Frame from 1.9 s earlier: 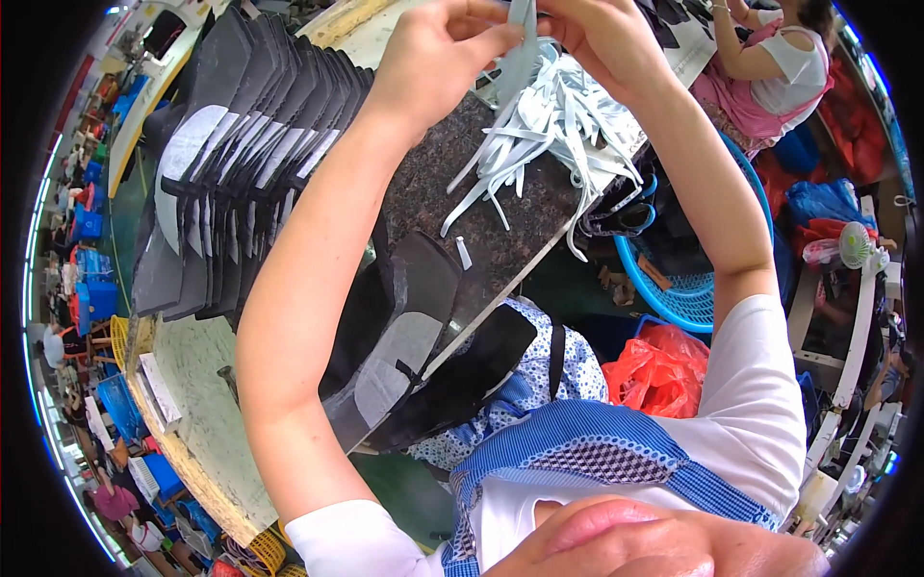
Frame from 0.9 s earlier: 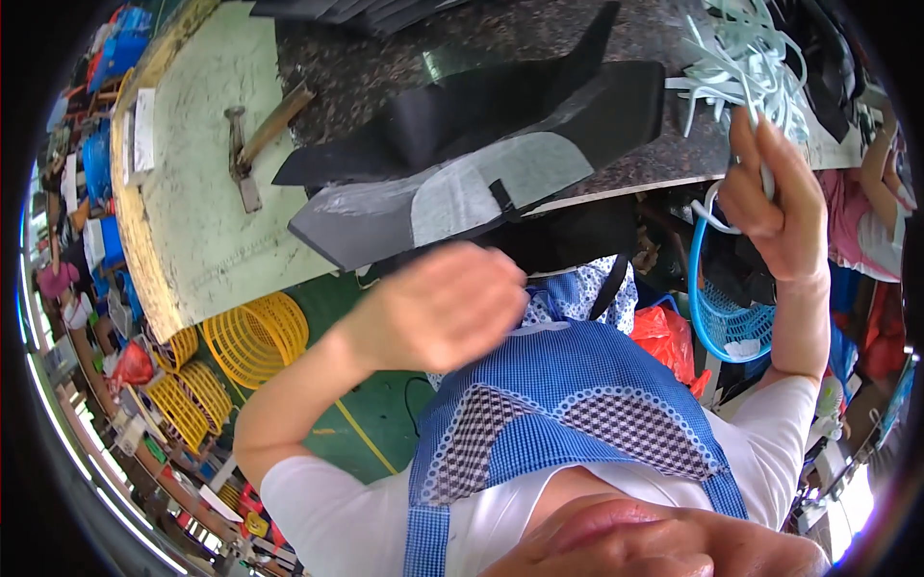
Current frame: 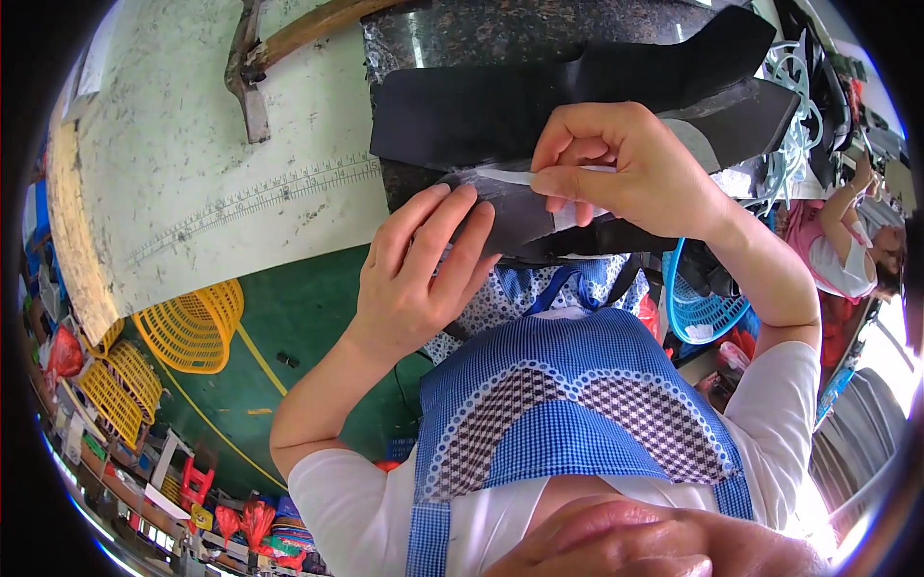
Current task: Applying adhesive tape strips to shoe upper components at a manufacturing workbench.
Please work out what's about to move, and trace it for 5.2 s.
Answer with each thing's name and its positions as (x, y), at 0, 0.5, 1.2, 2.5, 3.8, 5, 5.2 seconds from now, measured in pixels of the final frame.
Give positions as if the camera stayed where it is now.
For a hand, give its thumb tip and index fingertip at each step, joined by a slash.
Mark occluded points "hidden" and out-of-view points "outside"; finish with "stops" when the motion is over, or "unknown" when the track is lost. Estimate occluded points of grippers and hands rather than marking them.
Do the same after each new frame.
black shoe upper with grey patch: (563, 137) (572, 142) (569, 141) (612, 141) (579, 167) (553, 176) (572, 160)
pale blue tape strip: (556, 180) (549, 163) (601, 133) (661, 112) hidden hidden hidden
left hand: (475, 254)/(482, 212) (466, 232)/(478, 221) (577, 211)/(619, 156) (624, 121)/(621, 107) (534, 174)/(541, 168) (484, 245)/(525, 154) (538, 239)/(582, 170)
right hand: (536, 181)/(541, 178) (535, 166)/(563, 155) (669, 113)/(673, 105) (694, 131)/(677, 104) (634, 208)/(637, 184) (647, 204)/(623, 180) (634, 202)/(621, 179)

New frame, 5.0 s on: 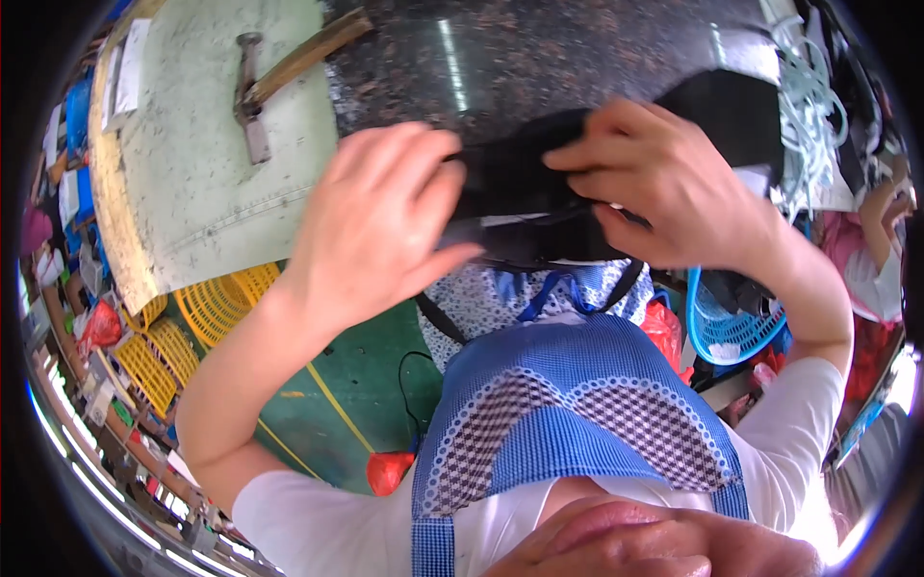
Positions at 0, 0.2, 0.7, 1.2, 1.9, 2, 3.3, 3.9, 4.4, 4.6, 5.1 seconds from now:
black shoe upper with grey patch: (520, 180) (546, 163) (522, 230) (564, 241) stops
black shoe upper with grey patch: hidden hidden hidden hidden (574, 139) (568, 142) (543, 149) (554, 134) (633, 136) (618, 131) (575, 170)
pale blue tape strip: hidden hidden hidden hidden (776, 186) (756, 195) (567, 147) (545, 138) (616, 122) (616, 119) (482, 172)
left hand: (449, 247)/(474, 162) (503, 242)/(543, 174) unknown
right hand: (619, 206)/(588, 182) (611, 205)/(591, 181) (547, 288)/(548, 270) (843, 115)/(838, 110) (809, 203)/(782, 198) (783, 190)/(767, 194) (647, 118)/(663, 109) (670, 120)/(678, 126) (663, 174)/(669, 125) (679, 129)/(671, 95) (692, 123)/(689, 100)

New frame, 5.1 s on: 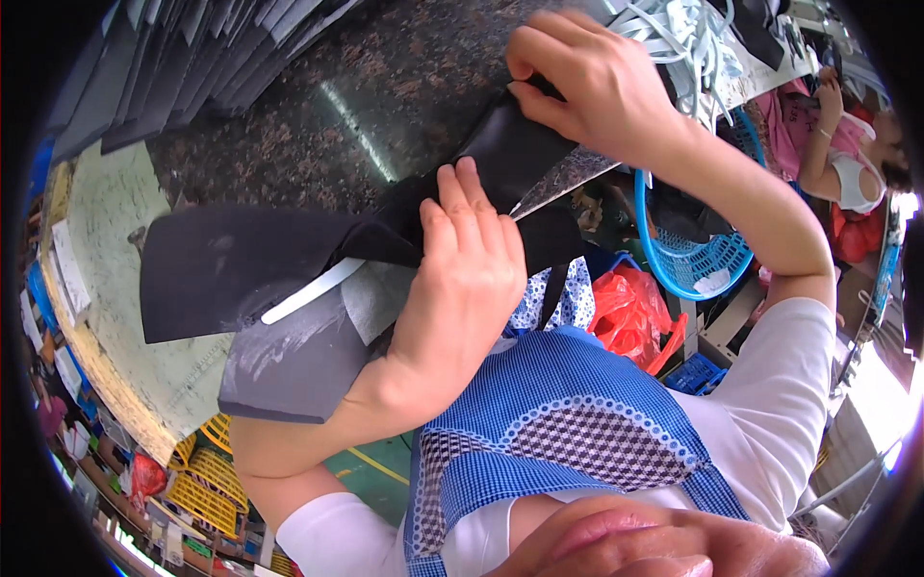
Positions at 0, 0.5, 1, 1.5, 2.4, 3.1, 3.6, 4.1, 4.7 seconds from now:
black shoe upper with grey patch: (397, 245) (397, 224) (384, 254) (362, 276) (423, 301) (460, 274) stops
black shoe upper with grey patch: hidden hidden hidden hidden hidden outside (450, 196) stops
tangled bunch of pale blue tape strips: (686, 50) (686, 50) (686, 50) (686, 50) (686, 50) (686, 50) (752, 63) (701, 32) (734, 21)
pale blue tape strip: (339, 274) (391, 211) hidden hidden hidden hidden hidden hidden hidden
left hand: (468, 235)/(457, 227) (361, 213)/(337, 174) (305, 291)/(304, 254) (292, 317)/(294, 275) (334, 206)/(324, 173) (258, 144)/(245, 116) (553, 100)/(537, 60) (542, 6)/outside (574, 54)/(575, 21)
right hand: (535, 100)/(521, 77) (483, 155)/(473, 148) (436, 271)/(378, 218) (424, 280)/(357, 269) (489, 322)/(489, 312) outside unknown

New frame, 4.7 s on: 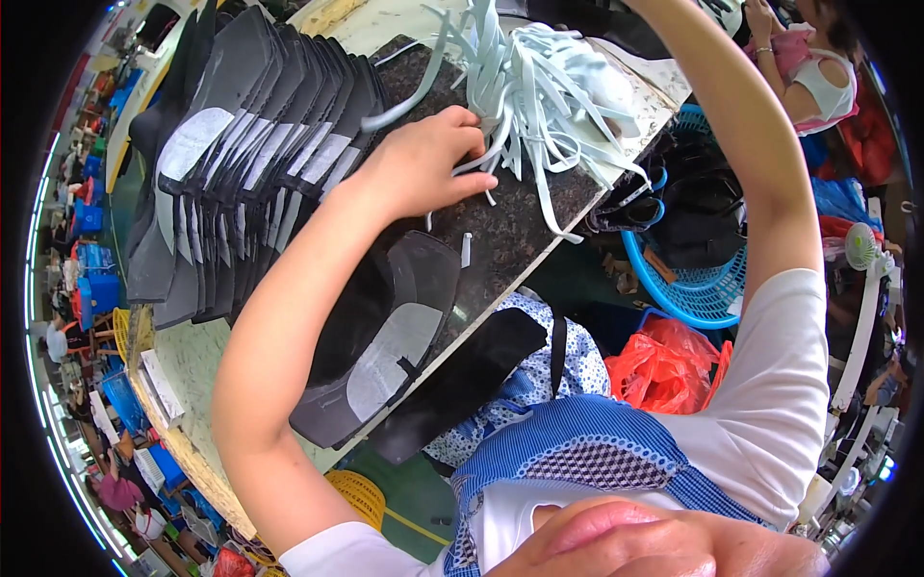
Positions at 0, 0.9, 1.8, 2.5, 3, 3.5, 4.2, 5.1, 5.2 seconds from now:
black shoe upper with grey patch: (383, 325) (383, 325) (383, 325) (383, 325) (383, 325) (383, 325) (383, 325) (357, 354) (359, 352)
tangled bunch of pale blue tape strips: (527, 94) (525, 119) (515, 109) (455, 137) stops
pale blue tape strip: hidden (421, 142) (378, 93) (405, 105) (405, 105) hidden hidden hidden hidden
pale blue tape strip: hidden hidden hidden hidden (506, 263) (507, 306) (529, 325) (554, 282) (527, 285)
left hand: (480, 179)/(472, 148) (468, 86)/(467, 81) (389, 44)/(375, 15) (481, 178)/(471, 130) (526, 269)/(539, 256) (499, 293)/(534, 305) (539, 339)/(536, 338) (399, 421)/(395, 406) (350, 413)/(345, 399)
right hand: outside (545, 34)/(519, 30) (545, 81)/(526, 51) (553, 99)/(554, 82) (543, 274)/(547, 267) (536, 318)/(533, 303) (536, 313)/(542, 306) (536, 231)/(525, 291) (508, 224)/(524, 304)

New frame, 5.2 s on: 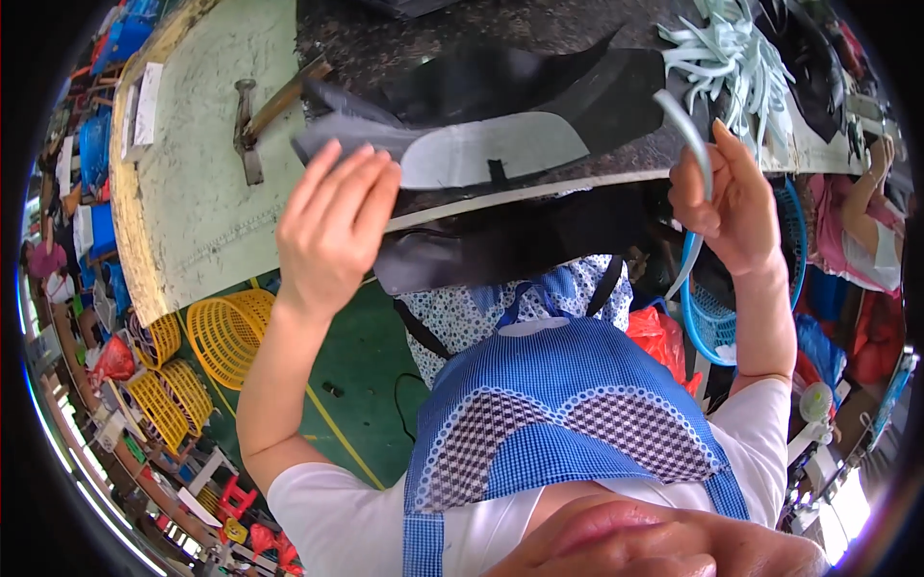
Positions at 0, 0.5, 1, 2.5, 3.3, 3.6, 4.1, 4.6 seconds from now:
black shoe upper with grey patch: (484, 123) (454, 141) (459, 134) (458, 136) (516, 133) (472, 166) (482, 133) (460, 154)
pale blue tape strip: (705, 180) (445, 184) (457, 176) (472, 140) hidden hidden hidden hidden
left hand: (392, 196)/(402, 174) (429, 255)/(406, 209) (410, 239)/(416, 214) (528, 192)/(533, 122) (501, 159)/(496, 151) (529, 175)/(526, 170) (466, 142)/(461, 118) (378, 186)/(381, 160)
right hand: (721, 125)/(694, 192) (456, 187)/(474, 192) (437, 178)/(471, 175) (579, 85)/(591, 83) (601, 62)/(589, 78) (587, 77)/(583, 59) (548, 118)/(530, 106) (495, 188)/(468, 138)

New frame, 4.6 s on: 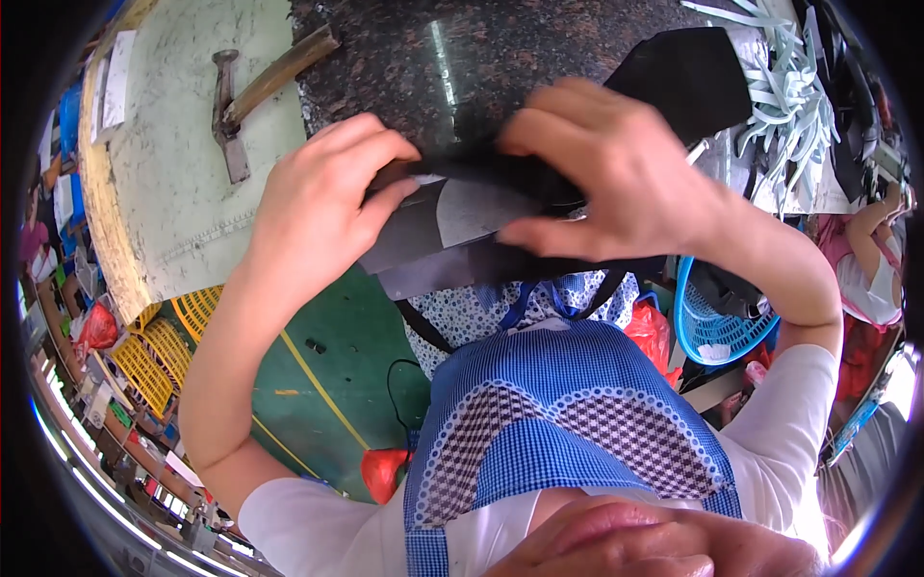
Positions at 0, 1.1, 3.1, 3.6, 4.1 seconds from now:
black shoe upper with grey patch: hidden hidden (542, 91) (535, 106) (526, 107)
left hand: (392, 188)/(397, 158) (479, 279)/(514, 206) (559, 175)/(547, 166) (547, 188)/(541, 172) (538, 195)/(545, 162)
right hand: (532, 211)/(509, 151) (583, 203)/(566, 190) (803, 17)/outside (788, 27)/(767, 5) (791, 52)/(773, 25)

